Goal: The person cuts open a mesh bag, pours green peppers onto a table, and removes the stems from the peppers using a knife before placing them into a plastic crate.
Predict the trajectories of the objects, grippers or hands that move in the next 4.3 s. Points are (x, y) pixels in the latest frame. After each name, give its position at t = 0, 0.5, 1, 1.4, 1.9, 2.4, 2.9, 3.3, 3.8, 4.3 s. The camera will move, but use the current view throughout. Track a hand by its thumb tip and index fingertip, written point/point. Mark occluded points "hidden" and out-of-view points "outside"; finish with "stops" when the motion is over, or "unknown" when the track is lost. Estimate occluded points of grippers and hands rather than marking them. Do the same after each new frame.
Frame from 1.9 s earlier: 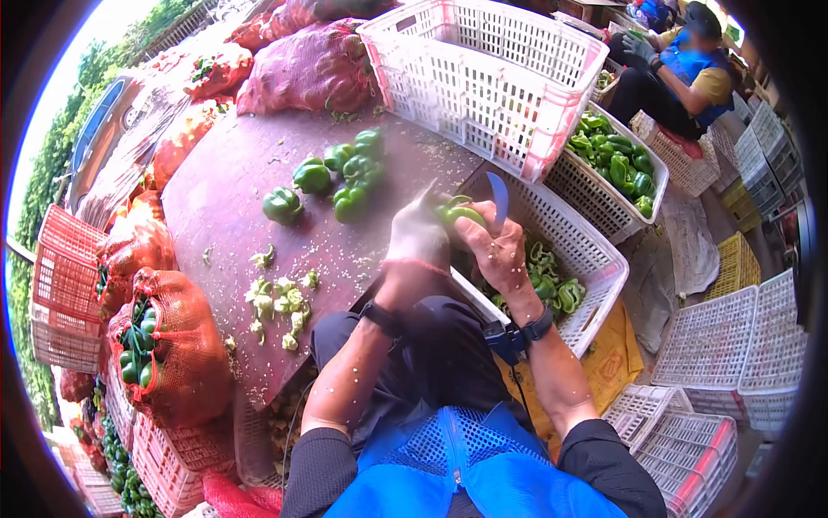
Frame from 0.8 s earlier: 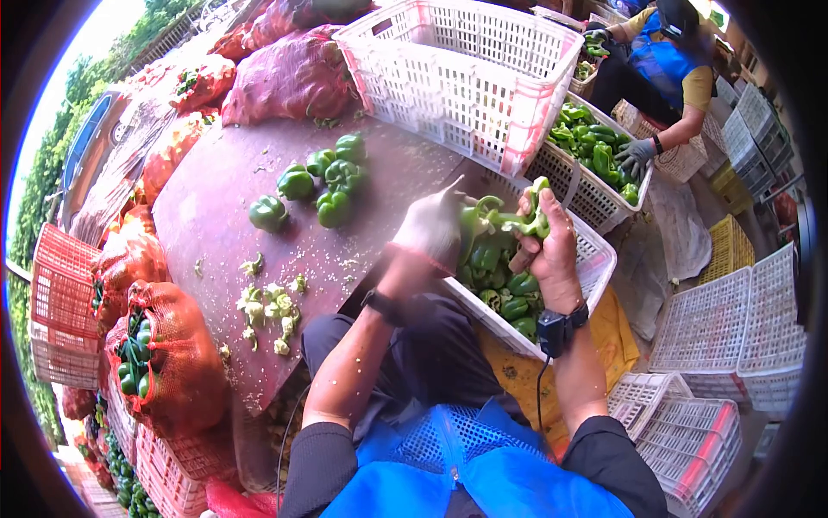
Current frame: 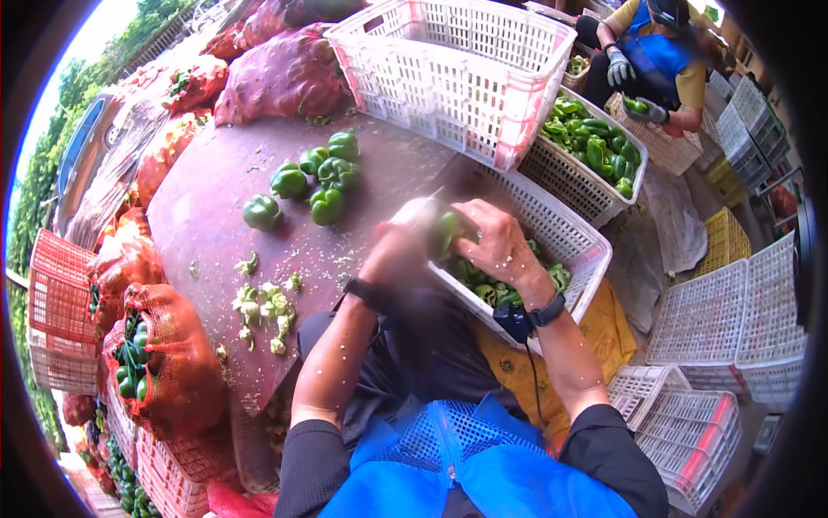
curved knife: (531, 180) (504, 179) (439, 195) (356, 186) (358, 176) (420, 191) (414, 220) (436, 203) (468, 188) (503, 211)
green bell pepper: (448, 233) (452, 209) hidden hidden hidden hidden hidden hidden hidden hidden
green bell pepper: (327, 205) (327, 205) (327, 205) (327, 205) (332, 202) (371, 206) (379, 193) (403, 201) (418, 213) (452, 212)
left hand: (444, 239)/(447, 223) (446, 218)/(444, 214) (435, 217)/(439, 200) (285, 231)/(285, 223) (315, 186)/(326, 189) (363, 181)/(350, 177) (372, 171)/(353, 155) (394, 187)/(390, 175) (412, 199)/(404, 188) (405, 177)/(406, 187)
right hand: (456, 241)/(452, 208) (470, 192)/(478, 184) (429, 214)/(422, 189) (350, 208)/(356, 201) (338, 193)/(346, 192) (389, 222)/(386, 189) (408, 231)/(423, 240) (408, 219)/(415, 183) (427, 222)/(423, 202) (484, 195)/(469, 189)

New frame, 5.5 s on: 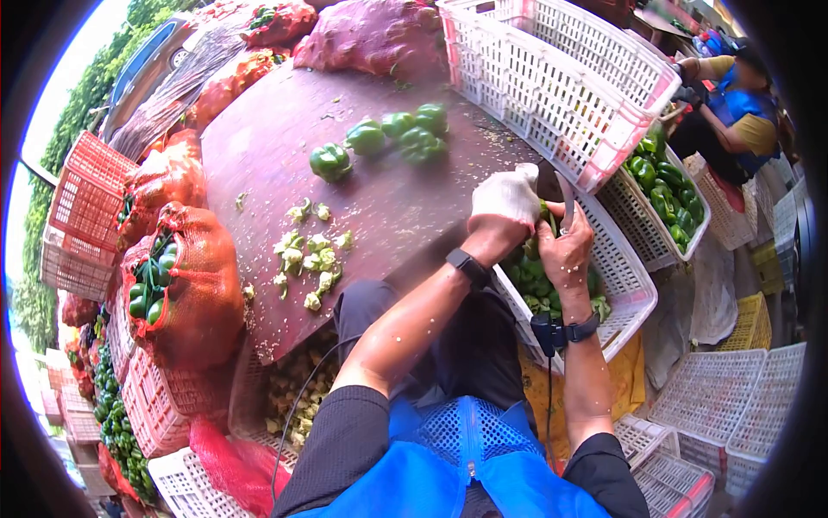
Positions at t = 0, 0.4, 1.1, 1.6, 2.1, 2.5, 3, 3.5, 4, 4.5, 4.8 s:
curved knife: (567, 203) (538, 213) (453, 148) (476, 142) (494, 158) (495, 207) (570, 169) (578, 185) (602, 196) (566, 192) (542, 190)
green bell pepper: (546, 218) (539, 235) hidden hidden hidden hidden hidden hidden hidden hidden hidden
green bell pepper: (420, 145) (420, 145) (441, 155) (451, 164) (451, 151) (473, 139) (525, 185) (538, 201) (509, 184) (516, 204) (521, 197)
left hand: (526, 190)/(526, 183) (359, 191)/(366, 189) (428, 159)/(434, 149) (446, 167)/(447, 158) (451, 171)/(452, 141) (480, 162)/(480, 137) (520, 190)/(525, 155) (537, 202)/(538, 185) (498, 161)/(507, 160) (512, 198)/(516, 189) (524, 202)/(519, 187)
right hand: (540, 218)/(547, 208) (532, 238)/(542, 223) (437, 171)/(447, 141) (456, 157)/(454, 166) (492, 164)/(490, 184) (504, 214)/(509, 221) (544, 180)/(531, 167) (546, 200)/(541, 184) (567, 205)/(571, 183) (529, 215)/(527, 176) (532, 203)/(531, 179)

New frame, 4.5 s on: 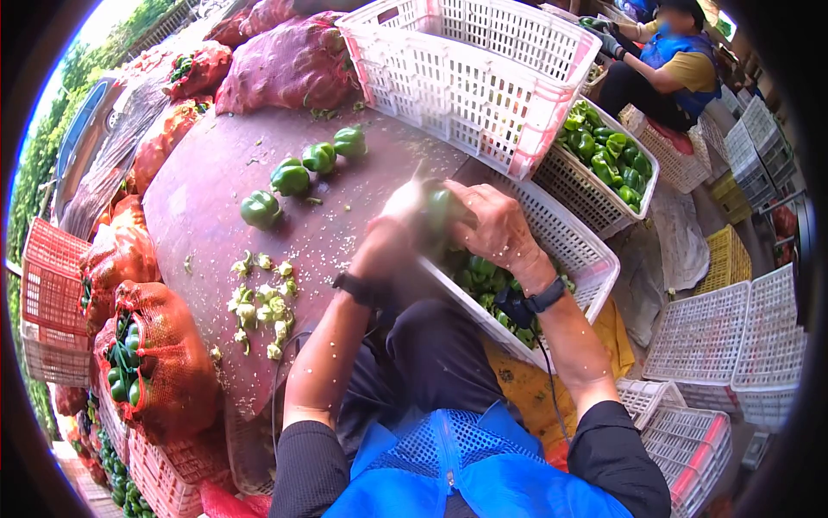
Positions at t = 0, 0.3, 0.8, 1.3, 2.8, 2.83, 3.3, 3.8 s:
curved knife: (491, 191) (465, 195) (484, 173) (472, 167) (393, 165) (396, 168) (422, 195) (456, 217)
green bell pepper: (442, 215) (445, 207) (454, 193) (450, 207) hidden hidden hidden hidden
green bell pepper: (349, 142) (349, 142) (349, 142) (349, 142) (411, 195) (413, 197) (393, 191) (385, 197)
left hand: (439, 209)/(442, 198) (451, 210)/(444, 196) (459, 206)/(449, 190) (450, 215)/(445, 184) (396, 212)/(402, 179) (397, 213)/(404, 181) (410, 189)/(370, 164) (363, 188)/(363, 178)
right hand: (457, 224)/(446, 185) (457, 211)/(451, 187) (468, 185)/(477, 165) (452, 199)/(448, 170) (395, 219)/(387, 156) (396, 221)/(388, 157) (427, 210)/(430, 225) (430, 241)/(440, 217)

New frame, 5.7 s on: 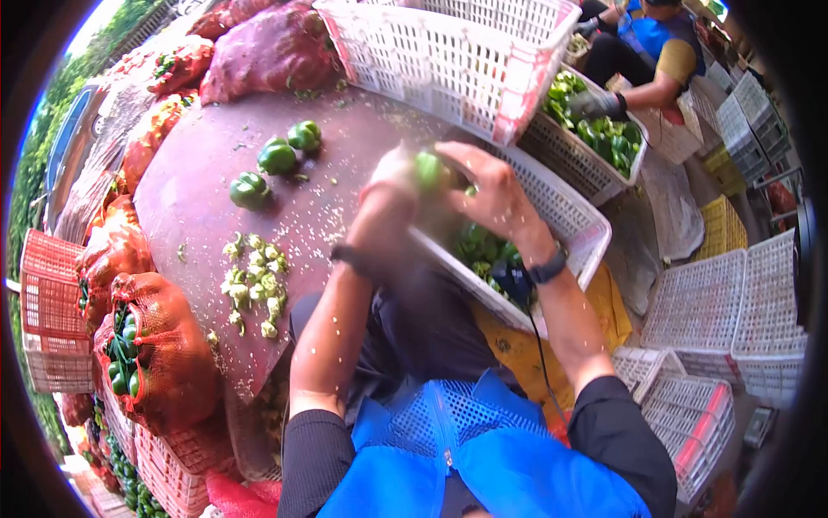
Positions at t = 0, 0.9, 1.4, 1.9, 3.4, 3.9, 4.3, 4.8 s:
curved knife: hidden (493, 131) (528, 124) (302, 121) (379, 132) (384, 145) (449, 137) (496, 137)
green bell pepper: (433, 174) (455, 149) (471, 175) hidden hidden hidden hidden hidden
green bell pepper: (304, 136) (304, 136) (304, 136) (297, 135) (364, 158) (357, 160) (392, 175) (436, 165)
left hand: (394, 146)/(416, 160) (459, 173)/(445, 163) (451, 152)/(442, 147) (250, 213)/(254, 207) (353, 166)/(350, 153) (371, 163)/(366, 149) (366, 151)/(376, 141) (428, 162)/(418, 152)
right hand: (450, 189)/(445, 147) (460, 151)/(466, 139) (482, 142)/(490, 128) (302, 150)/(302, 123) (373, 154)/(371, 142) (359, 169)/(357, 145) (407, 156)/(402, 147) (457, 163)/(466, 129)

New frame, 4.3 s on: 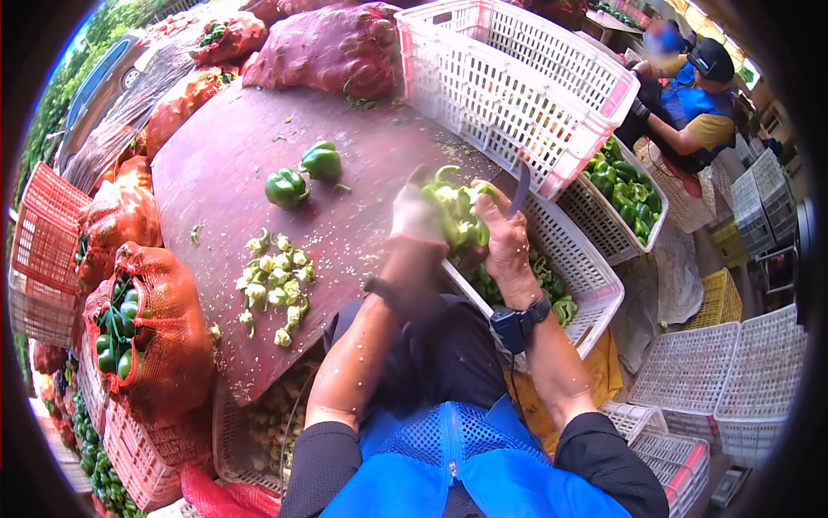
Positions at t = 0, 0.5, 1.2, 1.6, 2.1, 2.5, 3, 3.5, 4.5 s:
curved knife: (520, 190) (561, 199) (577, 186) (532, 175) (408, 144) (332, 134) hidden hidden (461, 176)
green bell pepper: (459, 214) (503, 214) (520, 228) (499, 294) hidden hidden hidden hidden hidden
green bell pepper: (321, 161) (321, 161) (321, 161) (321, 161) (322, 162) (337, 156) (396, 176) (389, 191) (419, 203)
left hand: (433, 182)/(442, 173) (487, 206)/(479, 194) (505, 204)/(494, 198) (496, 186)/(489, 179) (271, 243)/(275, 236) (287, 193)/(293, 184) (379, 175)/(378, 153) (383, 177)/(388, 167) (362, 171)/(393, 174)
right hand: (479, 199)/(472, 187) (523, 216)/(534, 185) (538, 200)/(549, 182) (512, 206)/(509, 172) (336, 172)/(325, 136) (334, 175)/(323, 139) (387, 210)/(403, 145) (418, 206)/(422, 175) (441, 205)/(427, 173)

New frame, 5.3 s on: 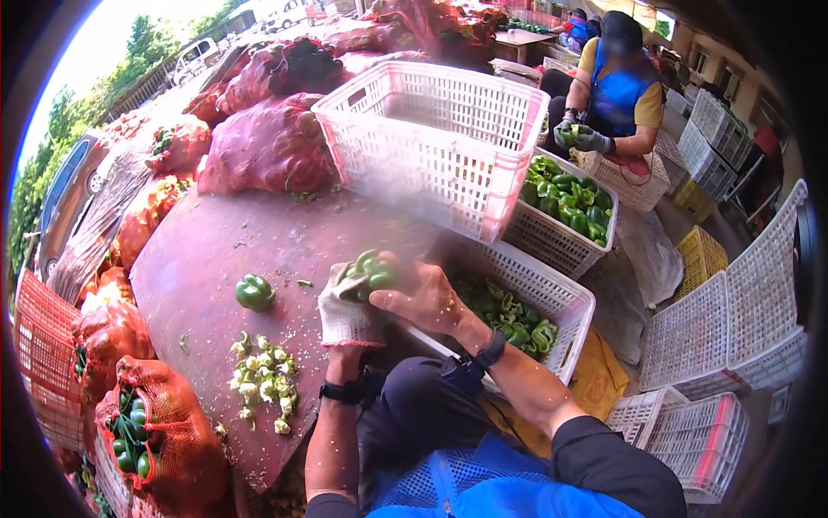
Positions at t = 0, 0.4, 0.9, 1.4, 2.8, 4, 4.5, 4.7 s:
curved knife: hidden hidden hidden (441, 264) (418, 265) (397, 292) (362, 315) hidden
green bell pepper: (375, 275) (389, 275) (430, 291) (424, 286) (391, 289) hidden hidden hidden
green bell pepper: (255, 293) (255, 293) (255, 293) (255, 293) (255, 293) (271, 284) (335, 287) (314, 291)
left hand: (379, 282)/(373, 264) (366, 260)/(375, 260) (418, 281)/(418, 256) (426, 274)/(420, 263) (388, 275)/(386, 272) (262, 280)/(265, 273) (314, 271)/(320, 268) (301, 268)/(308, 264)
right hand: (375, 297)/(377, 260) (410, 275)/(402, 253) (441, 296)/(443, 248) (433, 279)/(424, 261) (401, 294)/(400, 277) (391, 315)/(397, 324) (363, 323)/(377, 321) (391, 324)/(398, 316)

